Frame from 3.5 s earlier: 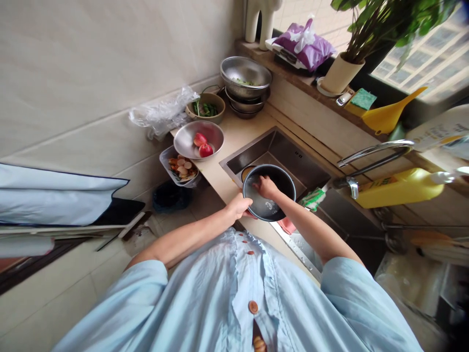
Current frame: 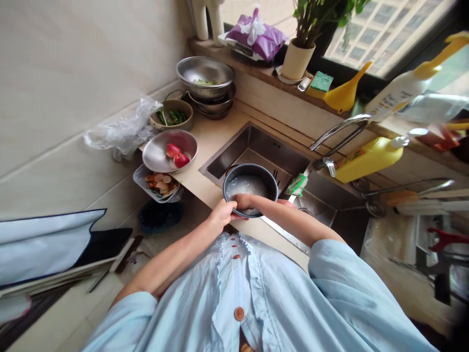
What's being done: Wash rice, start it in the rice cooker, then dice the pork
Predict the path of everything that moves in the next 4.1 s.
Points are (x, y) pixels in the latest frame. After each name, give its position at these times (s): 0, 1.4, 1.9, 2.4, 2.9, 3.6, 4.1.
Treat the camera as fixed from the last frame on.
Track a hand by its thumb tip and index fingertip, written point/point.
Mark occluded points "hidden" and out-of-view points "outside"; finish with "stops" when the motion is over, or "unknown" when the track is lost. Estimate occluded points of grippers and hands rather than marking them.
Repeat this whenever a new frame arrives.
black rice cooker inner pot: (251, 191) (255, 170) (258, 169) stops
left hand: (240, 207)/(241, 200) (244, 177)/(235, 165) (250, 173)/(240, 163) (258, 164)/(256, 148) (261, 159)/(257, 148) (265, 155)/(262, 147) (271, 153)/(269, 147)
right hand: (235, 210)/(234, 210) (284, 164)/(285, 160) (255, 187)/(257, 185) (258, 189)/(259, 188) (255, 193)/(257, 191) unknown

